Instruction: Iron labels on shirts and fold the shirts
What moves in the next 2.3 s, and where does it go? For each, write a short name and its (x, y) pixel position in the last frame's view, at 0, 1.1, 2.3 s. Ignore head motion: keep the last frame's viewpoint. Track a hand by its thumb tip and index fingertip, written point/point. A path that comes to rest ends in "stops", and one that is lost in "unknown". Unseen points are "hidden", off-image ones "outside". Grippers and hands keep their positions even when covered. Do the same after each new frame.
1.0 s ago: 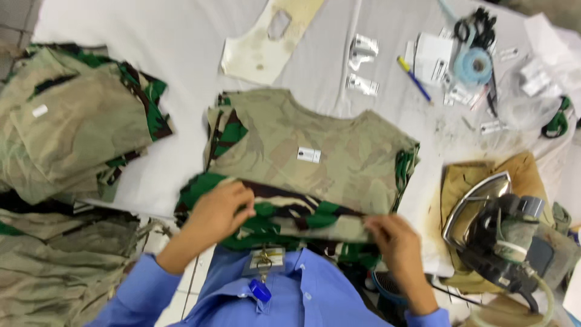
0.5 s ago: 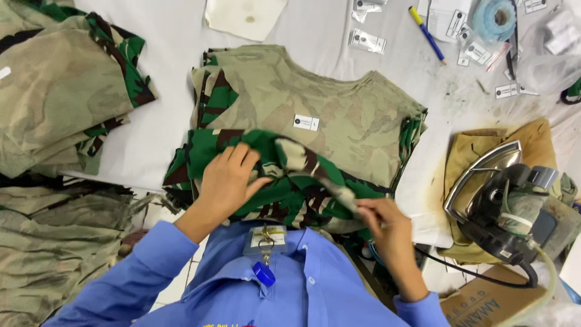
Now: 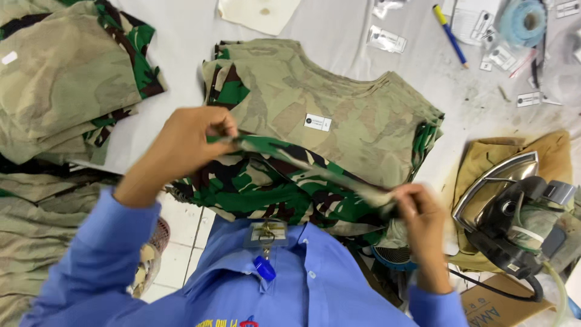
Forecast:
camouflage shirt panel: (304, 174) (314, 130) (317, 123)
left hand: (238, 143)/(235, 138) (267, 66)/(260, 69) (300, 138)/(308, 87)
right hand: (393, 191)/(393, 192) (400, 228)/(392, 222) (376, 124)/(384, 106)

